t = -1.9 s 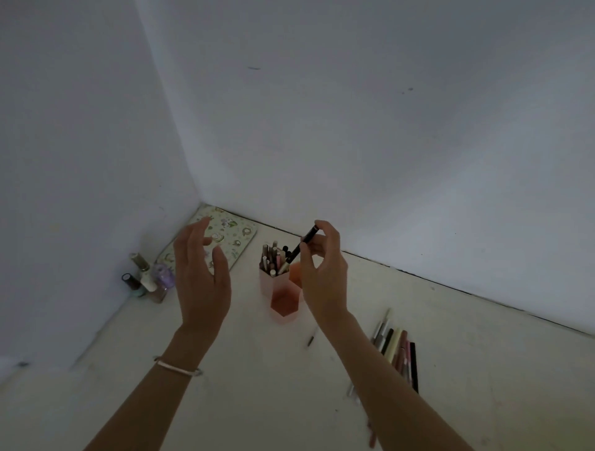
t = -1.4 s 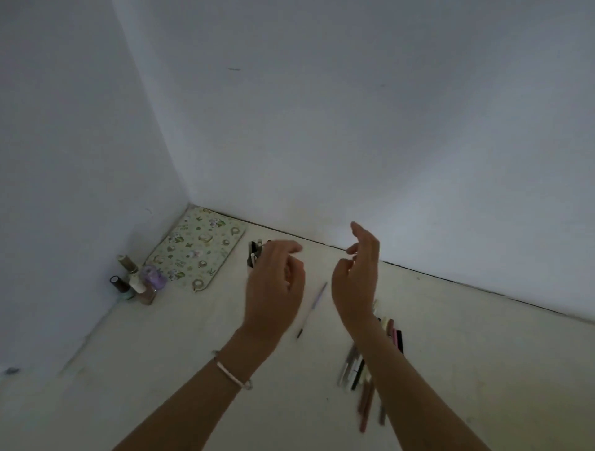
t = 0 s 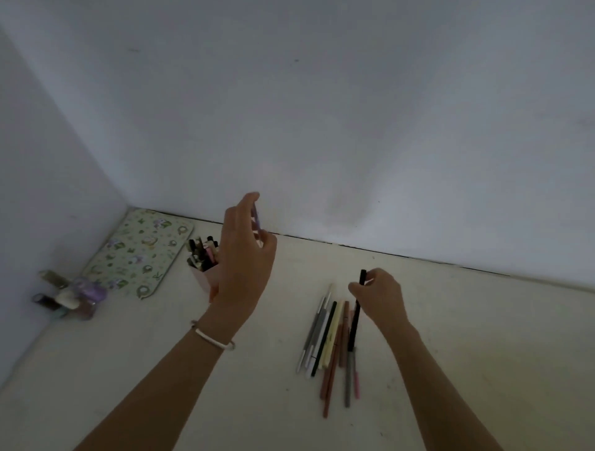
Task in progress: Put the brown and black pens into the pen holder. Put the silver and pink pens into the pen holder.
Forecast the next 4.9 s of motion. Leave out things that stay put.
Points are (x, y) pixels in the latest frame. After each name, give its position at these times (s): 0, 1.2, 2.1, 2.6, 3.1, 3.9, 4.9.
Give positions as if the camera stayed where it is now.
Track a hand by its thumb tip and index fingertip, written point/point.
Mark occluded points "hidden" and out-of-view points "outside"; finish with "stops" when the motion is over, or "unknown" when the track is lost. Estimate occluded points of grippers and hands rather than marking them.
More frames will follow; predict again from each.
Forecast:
thick black pen: (357, 311) (237, 251) stops
silver pen: (315, 335) (315, 335) (299, 258) (247, 228) (240, 235) (230, 245) (230, 245)
pink pen: (356, 372) (356, 372) (356, 372) (356, 304) (310, 243) (248, 245) (249, 245)
slim silver pen: (310, 335) (310, 335) (310, 335) (310, 335) (310, 335) (310, 335) (320, 321)
left hand: (263, 233)/(257, 198) (276, 270)/(283, 259) (303, 268)/(301, 263) (251, 225)/(250, 226) (229, 239)/(229, 197) (185, 239)/(184, 203) (319, 326)/(312, 334)
right hand: (353, 287)/(362, 283) (313, 227)/(309, 199) (359, 331)/(364, 334) (359, 286)/(363, 284) (321, 226)/(343, 205) (253, 250)/(252, 227) (391, 313)/(385, 291)

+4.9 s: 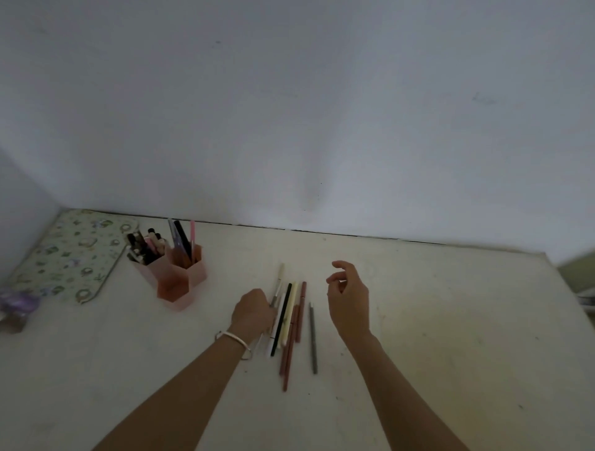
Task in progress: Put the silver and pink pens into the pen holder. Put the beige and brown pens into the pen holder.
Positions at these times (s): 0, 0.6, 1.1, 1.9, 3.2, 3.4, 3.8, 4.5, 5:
slim silver pen: (272, 302) (242, 235) (167, 236) (167, 242) hidden hidden hidden hidden hidden
grey pen: (313, 339) (315, 341) (269, 236) (244, 248) (195, 246) (195, 246) (195, 246) hidden hidden
beige pen: (278, 288) (278, 288) (278, 288) (278, 288) (280, 280) (280, 277) (258, 232) hidden hidden
short brown pen: (300, 312) (300, 312) (300, 312) (300, 312) (300, 312) (300, 312) (308, 323) (228, 235) (190, 244)
left hand: (274, 308)/(267, 316) (247, 228)/(230, 198) (180, 234)/(161, 193) (177, 240)/(173, 213) (274, 290)/(271, 289) (280, 288)/(275, 282) (261, 232)/(260, 227) (177, 239)/(172, 220) (145, 235)/(146, 208)
right hand: (338, 287)/(332, 267) (315, 318)/(316, 299) (276, 227)/(285, 197) (248, 241)/(251, 211) (340, 275)/(339, 251) (341, 287)/(340, 266) (318, 290)/(319, 285) (248, 210)/(249, 194) (198, 244)/(193, 236)

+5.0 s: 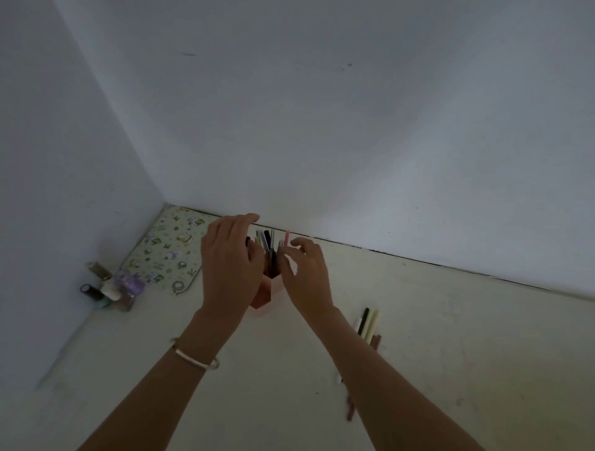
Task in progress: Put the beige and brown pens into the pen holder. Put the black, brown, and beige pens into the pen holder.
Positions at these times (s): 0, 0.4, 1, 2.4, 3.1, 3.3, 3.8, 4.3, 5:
white pen: (358, 325) (358, 325) (374, 342) (268, 258) stops
long brown pen: (352, 406) (352, 406) (352, 406) (303, 241) (288, 252) (288, 252) (288, 252) (288, 252) hidden
slim black pen: (363, 322) (363, 322) (363, 322) (363, 322) (363, 322) (365, 320) (351, 276) (268, 239) hidden
reddish brown pen: (363, 386) (363, 386) (363, 386) (363, 386) (363, 386) (363, 386) (367, 380) (361, 273) (284, 255)
left hand: (248, 245)/(252, 219) (347, 306)/(344, 305) (355, 305)/(352, 297) (233, 237)/(233, 209) (354, 315)/(347, 314) (353, 321)/(347, 320) (344, 260)/(339, 237) (266, 236)/(261, 208) (231, 243)/(236, 223)
right hand: (287, 257)/(282, 248) (400, 269)/(391, 251) (415, 335)/(409, 326) (322, 221)/(324, 215) (431, 294)/(425, 278) (445, 319)/(438, 306) (378, 341)/(376, 339) (375, 250)/(380, 234) (295, 255)/(290, 237)

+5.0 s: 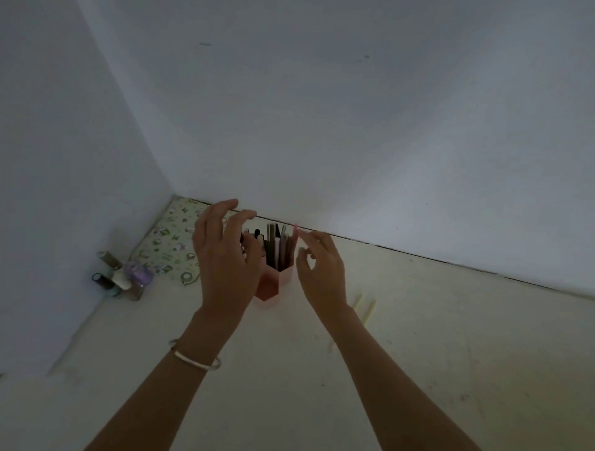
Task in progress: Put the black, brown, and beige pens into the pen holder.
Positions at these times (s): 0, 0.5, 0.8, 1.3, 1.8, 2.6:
cream pen: (357, 302) (360, 301) (367, 278) (339, 241) hidden hidden
cream pen: (369, 312) (369, 312) (369, 312) (372, 299) (360, 253) (283, 255)
left hand: (242, 235)/(248, 215) (353, 306)/(352, 297) (363, 289)/(361, 263) (334, 251)/(330, 214) (277, 241)/(274, 228) (265, 261)/(228, 211)
right hand: (304, 249)/(300, 231) (449, 280)/(445, 257) (447, 307)/(446, 285) (367, 310)/(376, 285) (364, 246)/(383, 220) (269, 286)/(294, 255)

